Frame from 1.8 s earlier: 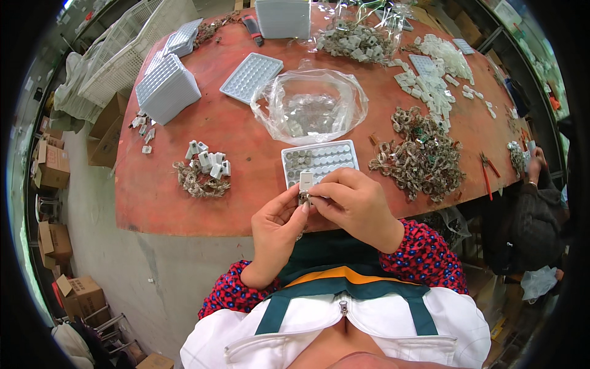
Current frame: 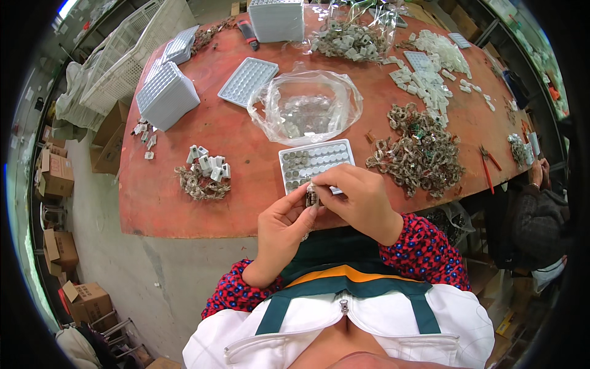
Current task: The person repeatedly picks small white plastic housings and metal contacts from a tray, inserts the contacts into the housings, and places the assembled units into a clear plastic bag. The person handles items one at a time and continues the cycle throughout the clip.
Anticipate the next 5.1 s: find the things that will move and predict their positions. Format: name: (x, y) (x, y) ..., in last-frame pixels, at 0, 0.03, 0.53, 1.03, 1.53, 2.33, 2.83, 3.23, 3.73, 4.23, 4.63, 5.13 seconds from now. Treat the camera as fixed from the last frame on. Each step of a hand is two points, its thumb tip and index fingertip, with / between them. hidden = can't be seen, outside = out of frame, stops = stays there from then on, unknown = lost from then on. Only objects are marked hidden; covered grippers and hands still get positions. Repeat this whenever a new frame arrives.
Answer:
white plastic housing with LED wire coil: (312, 195) (312, 196) (310, 210) (305, 210) (303, 196) (306, 198) (314, 201) (316, 202) (320, 209) (308, 199) (186, 149) hidden
bunch of empty white plastic housings: (431, 98) (431, 98) (431, 98) (431, 98) (431, 98) (431, 98) (431, 98) (431, 98) (431, 98) (431, 98) (410, 83) (380, 84)
left hand: (311, 208)/(309, 184) (311, 209)/(309, 184) (310, 219)/(307, 192) (306, 216)/(301, 191) (296, 203)/(297, 179) (288, 197)/(303, 179) (307, 205)/(312, 185) (305, 206)/(311, 188) (308, 211)/(315, 194) (287, 197)/(293, 182) (186, 149)/(178, 137) (267, 155)/(264, 136)
right hand: (318, 190)/(318, 178) (319, 193)/(319, 181) (321, 222)/(316, 209) (318, 221)/(315, 211) (312, 128)/(311, 122) (328, 191)/(321, 176) (333, 213)/(328, 198) (334, 211)/(328, 200) (335, 208)/(331, 196) (340, 189)/(336, 175) (416, 93)/(424, 86) (390, 88)/(391, 84)

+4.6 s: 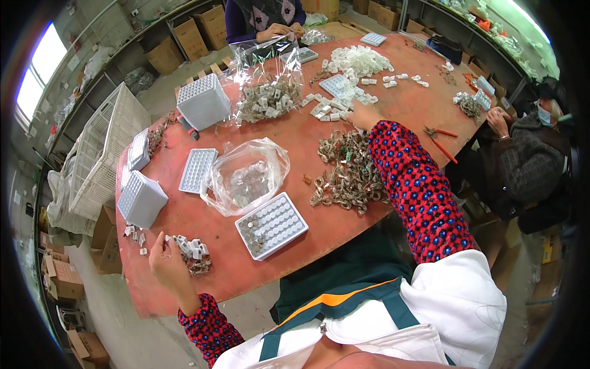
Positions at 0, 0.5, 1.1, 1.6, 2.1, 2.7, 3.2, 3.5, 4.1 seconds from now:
white hinged plastic housing: hidden hidden (294, 231) (272, 232) (280, 250) (282, 253) (274, 249) (272, 255) (274, 257)
coiled LED wire with contact board: hidden hidden hidden (322, 216) (292, 251) (292, 255) (286, 255) (290, 255) (292, 258)
bunch of empty white plastic housings: (336, 109) (301, 129) (306, 128) stops
left hand: (168, 240)/(159, 232) (225, 228)/(218, 214) (285, 233)/(300, 225) (275, 237)/(275, 224) (292, 257)/(284, 239) (291, 261)/(281, 248) (280, 259)/(276, 243) (276, 259)/(273, 244) (280, 260)/(272, 245)
right hand: (345, 115)/(350, 104) (312, 127)/(312, 123) (303, 187)/(303, 178) (305, 201)/(293, 194) (301, 256)/(287, 246) (301, 256)/(294, 246) (299, 264)/(286, 253) (298, 261)/(297, 254) (300, 260)/(299, 255)

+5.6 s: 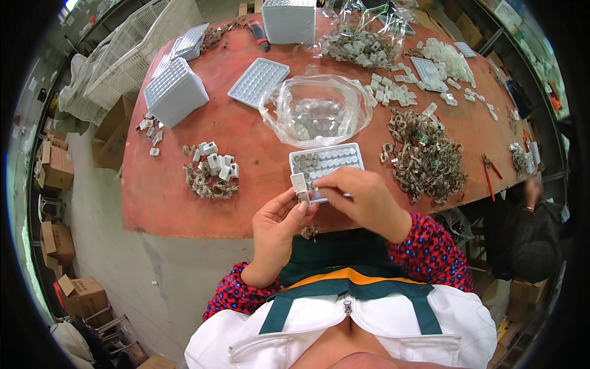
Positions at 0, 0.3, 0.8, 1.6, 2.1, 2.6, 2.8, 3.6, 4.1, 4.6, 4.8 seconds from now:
white hinged plastic housing: (301, 187) (305, 190) (294, 189) (301, 193) (293, 190) (308, 191) (308, 191) (326, 194) (329, 211) (317, 200) (320, 201)
coiled LED wire with contact board: (309, 231) (309, 229) (299, 231) (305, 231) (296, 233) (306, 232) (310, 232) (327, 229) (339, 230) (336, 218) (336, 225)
left hand: (301, 205)/(300, 186) (304, 209)/(301, 188) (293, 205)/(291, 188) (298, 210)/(297, 191) (292, 206)/(289, 188) (306, 209)/(302, 186) (306, 210)/(302, 189) (326, 206)/(324, 180) (329, 222)/(327, 195) (314, 206)/(314, 184) (317, 207)/(320, 184)
right hand: (324, 195)/(320, 186) (316, 207)/(313, 198) (321, 186)/(319, 178) (312, 215)/(309, 208) (318, 193)/(317, 185) (317, 209)/(316, 198) (318, 213)/(317, 200) (335, 194)/(335, 183) (343, 225)/(340, 211) (334, 162)/(331, 152) (322, 121)/(322, 113)

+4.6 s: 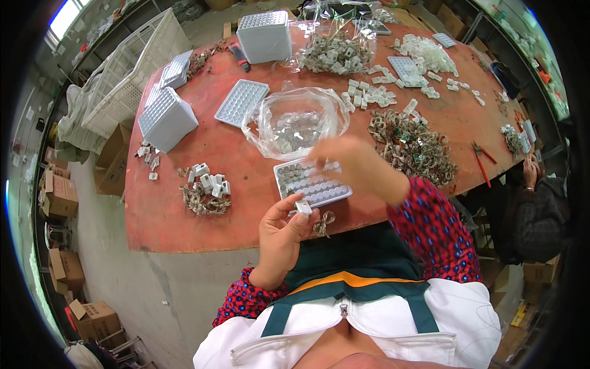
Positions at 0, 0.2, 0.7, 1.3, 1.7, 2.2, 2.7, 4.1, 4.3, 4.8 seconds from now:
white hinged plastic housing: (303, 208) (306, 208) (302, 205) (298, 201) (297, 200) (294, 199) (307, 205) (241, 183) (195, 173) hidden
coiled LED wire with contact board: (324, 223) (324, 230) (317, 233) (314, 229) (314, 227) (311, 228) (318, 234) (251, 204) hidden hidden
white hinged plastic housing: hidden hidden hidden hidden hidden hidden hidden (351, 100) (343, 100) (331, 204)
left hand: (300, 214)/(300, 193) (304, 215)/(305, 192) (306, 215)/(302, 189) (283, 200)/(294, 183) (280, 196)/(291, 181) (276, 197)/(292, 183) (292, 205)/(305, 187) (233, 181)/(234, 170) (199, 156)/(186, 145) (322, 206)/(339, 204)
right hand: (316, 170)/(311, 162) (304, 133)/(304, 125) (306, 122)/(302, 120) (309, 115)/(304, 114) (315, 123)/(310, 123) (312, 168)/(307, 164) (321, 203)/(317, 194) (351, 110)/(356, 102) (348, 97)/(353, 96) (367, 145)/(376, 132)

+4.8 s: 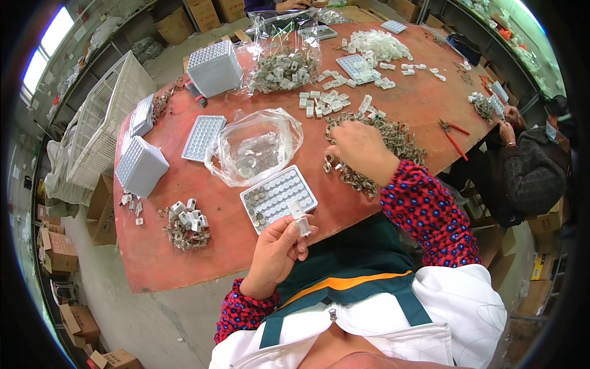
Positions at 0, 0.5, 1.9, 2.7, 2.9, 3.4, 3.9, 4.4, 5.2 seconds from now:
white hinged plastic housing: (300, 218) (282, 221) (299, 223) (285, 192) (283, 194) (283, 206) (281, 219) (262, 230) (265, 229)
coiled LED wire with contact board: (332, 161) (331, 161) (314, 215) (319, 207) (324, 202) (316, 222) (311, 231) (305, 229) (286, 230)
left hand: (291, 222)/(308, 216) (277, 225)/(285, 212) (312, 221)/(311, 216) (287, 201)/(288, 188) (284, 203)/(286, 189) (290, 215)/(286, 201) (288, 227)/(281, 211) (271, 235)/(265, 218) (272, 235)/(266, 221)
right hand: (327, 153)/(333, 138) (336, 129)/(328, 127) (322, 214)/(317, 206) (317, 196)/(311, 192) (313, 187)/(307, 184) (308, 208)/(303, 202) (304, 222)/(296, 217) (293, 242)/(287, 220) (291, 230)/(291, 228)

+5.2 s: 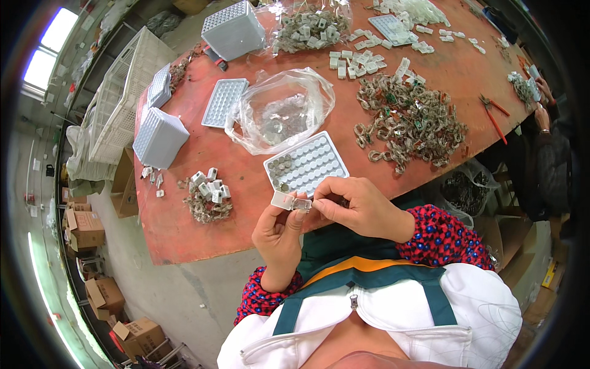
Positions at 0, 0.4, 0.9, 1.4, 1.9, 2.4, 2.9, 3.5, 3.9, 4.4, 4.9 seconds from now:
white hinged plastic housing: (290, 202) (287, 199) (263, 195) (291, 183) (297, 183) (299, 179) (275, 187) (288, 187) (275, 192) (287, 189) (290, 190)
coiled LED wire with contact board: (313, 205) (311, 205) (319, 213) (323, 215) (317, 224) (313, 226) (295, 230) (293, 234) (293, 236) hidden hidden
left hand: (298, 209)/(292, 193) (289, 204)/(289, 190) (261, 203)/(264, 185) (297, 198)/(290, 180) (297, 195)/(297, 182) (302, 197)/(297, 177) (276, 204)/(273, 187) (293, 205)/(286, 185) (276, 207)/(273, 192) (294, 207)/(285, 188) (291, 205)/(288, 189)
right hand: (319, 205)/(318, 202) (315, 208)/(314, 202) (294, 160)/(293, 156) (311, 186)/(304, 179) (315, 194)/(309, 185) (309, 197)/(306, 188) (297, 161)/(298, 155) (299, 204)/(294, 197) (292, 169)/(289, 160) (297, 202)/(293, 197) (294, 180)/(288, 167)

